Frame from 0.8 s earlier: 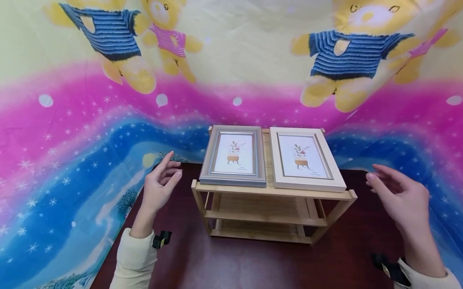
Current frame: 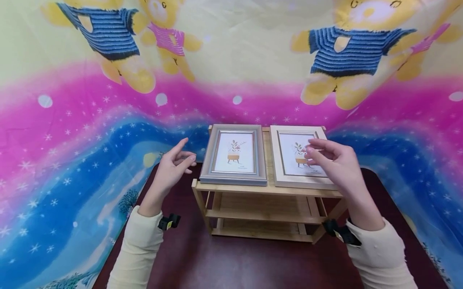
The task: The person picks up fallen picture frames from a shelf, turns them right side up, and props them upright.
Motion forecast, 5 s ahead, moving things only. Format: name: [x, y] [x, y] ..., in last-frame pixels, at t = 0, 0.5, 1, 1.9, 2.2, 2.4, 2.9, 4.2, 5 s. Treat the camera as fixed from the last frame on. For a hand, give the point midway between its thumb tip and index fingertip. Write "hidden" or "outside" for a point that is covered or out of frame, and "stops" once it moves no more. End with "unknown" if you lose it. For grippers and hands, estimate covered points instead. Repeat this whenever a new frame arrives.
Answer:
gray picture frame: [234, 153] [234, 153] [234, 153] [233, 152] [232, 147] [233, 145] [233, 143] [234, 131] [234, 129]
left hand: [193, 146] [202, 141] [208, 142] [212, 146] [210, 142] [209, 141] [208, 140] [204, 133] [203, 135]
right hand: [311, 145] [277, 148] [264, 162] [261, 166] [260, 165] [259, 160] [262, 141] [269, 132] [270, 125]

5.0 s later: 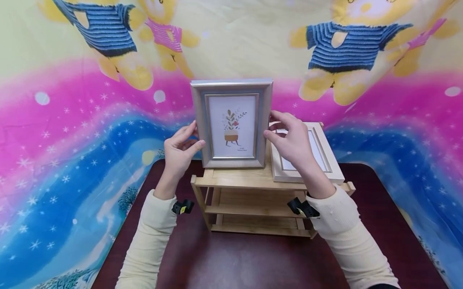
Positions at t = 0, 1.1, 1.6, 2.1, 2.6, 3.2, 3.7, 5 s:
left hand: [201, 131] [201, 137] [207, 140] [206, 139] [215, 142] [222, 142] [230, 144] [232, 144]
right hand: [268, 121] [255, 94] [243, 93] [243, 95] [241, 96] [241, 95] [241, 97] [240, 101]

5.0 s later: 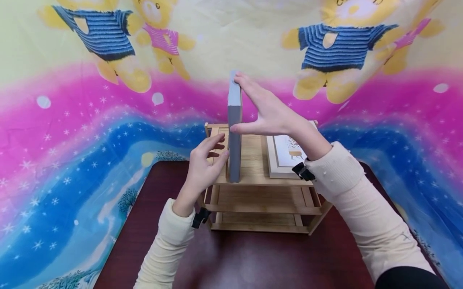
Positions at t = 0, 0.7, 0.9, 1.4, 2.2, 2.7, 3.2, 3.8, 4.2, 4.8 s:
gray picture frame: [235, 127] [230, 127] [228, 127] [227, 131] stops
left hand: [229, 143] [216, 143] [213, 143] [214, 144] [211, 143] [206, 147] [223, 155] [224, 154] [223, 153] [218, 151]
right hand: [235, 100] [229, 101] [222, 102] [213, 106] unknown

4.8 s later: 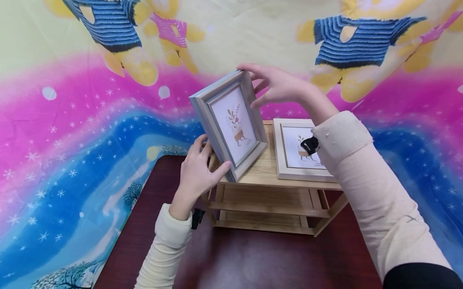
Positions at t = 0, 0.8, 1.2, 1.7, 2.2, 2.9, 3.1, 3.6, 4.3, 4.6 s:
left hand: [224, 149] [222, 144] [216, 145] [211, 138] [207, 137] [206, 138] [206, 140] [204, 142] [261, 163] [273, 163]
right hand: [247, 86] [256, 85] [260, 85] [263, 84] [266, 86] [268, 93] [269, 93] [287, 94] [331, 131] [334, 132]

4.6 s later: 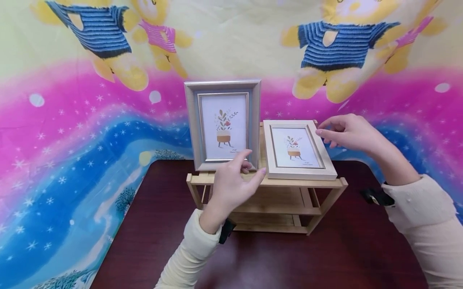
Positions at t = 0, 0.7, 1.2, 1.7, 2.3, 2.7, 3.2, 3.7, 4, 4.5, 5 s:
cream picture frame: [297, 148] [297, 148] [296, 148] [298, 145] [301, 138] [304, 134] [307, 130] [309, 131] stops
left hand: [262, 163] [279, 168] [280, 170] [281, 167] [281, 162] [281, 160] [281, 159] [282, 142] [281, 136] [279, 137] [282, 139]
right hand: [319, 132] [319, 136] [316, 141] [320, 137] [328, 128] [333, 123] [338, 120] [340, 120] [341, 121] [340, 118] [336, 113]

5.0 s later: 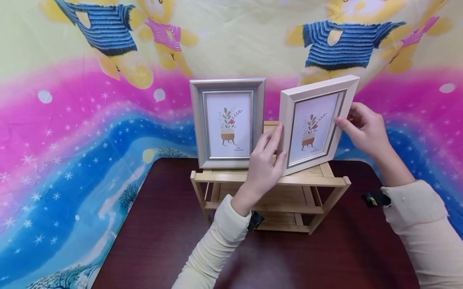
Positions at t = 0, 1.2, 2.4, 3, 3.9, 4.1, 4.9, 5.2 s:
left hand: [286, 137] [294, 142] [299, 143] [303, 148] [306, 140] [305, 140] [294, 141] [293, 142]
right hand: [341, 112] [353, 83] [331, 75] [317, 93] [316, 99] [316, 100] [321, 101] [315, 102]

